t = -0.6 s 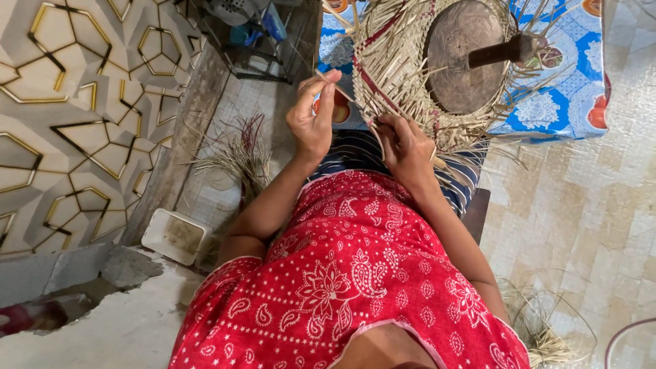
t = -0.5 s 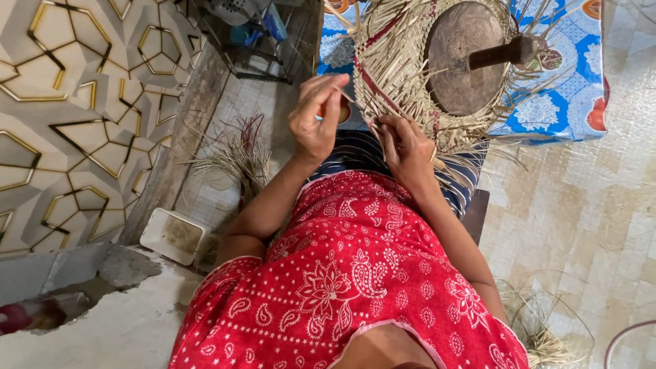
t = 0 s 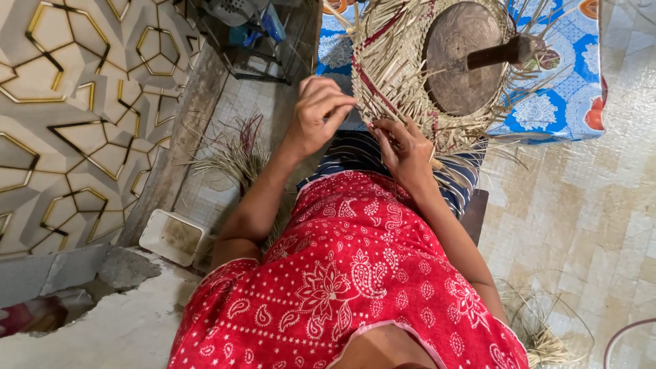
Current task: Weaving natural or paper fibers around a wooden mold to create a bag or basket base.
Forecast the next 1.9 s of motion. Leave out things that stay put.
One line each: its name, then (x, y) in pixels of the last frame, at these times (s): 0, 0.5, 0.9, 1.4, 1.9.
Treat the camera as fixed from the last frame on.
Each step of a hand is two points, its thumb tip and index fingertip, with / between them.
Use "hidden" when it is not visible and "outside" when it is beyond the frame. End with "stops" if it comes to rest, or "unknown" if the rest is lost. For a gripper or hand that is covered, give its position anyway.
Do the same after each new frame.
left hand: (351, 104)/(355, 100) (346, 101)/(350, 100) (361, 108)/(352, 102) (359, 110)/(357, 106) (364, 124)/(363, 119)
right hand: (377, 129)/(376, 124) (376, 128)/(375, 122) (379, 129)/(378, 120) (387, 135)/(376, 119) (388, 140)/(374, 119)

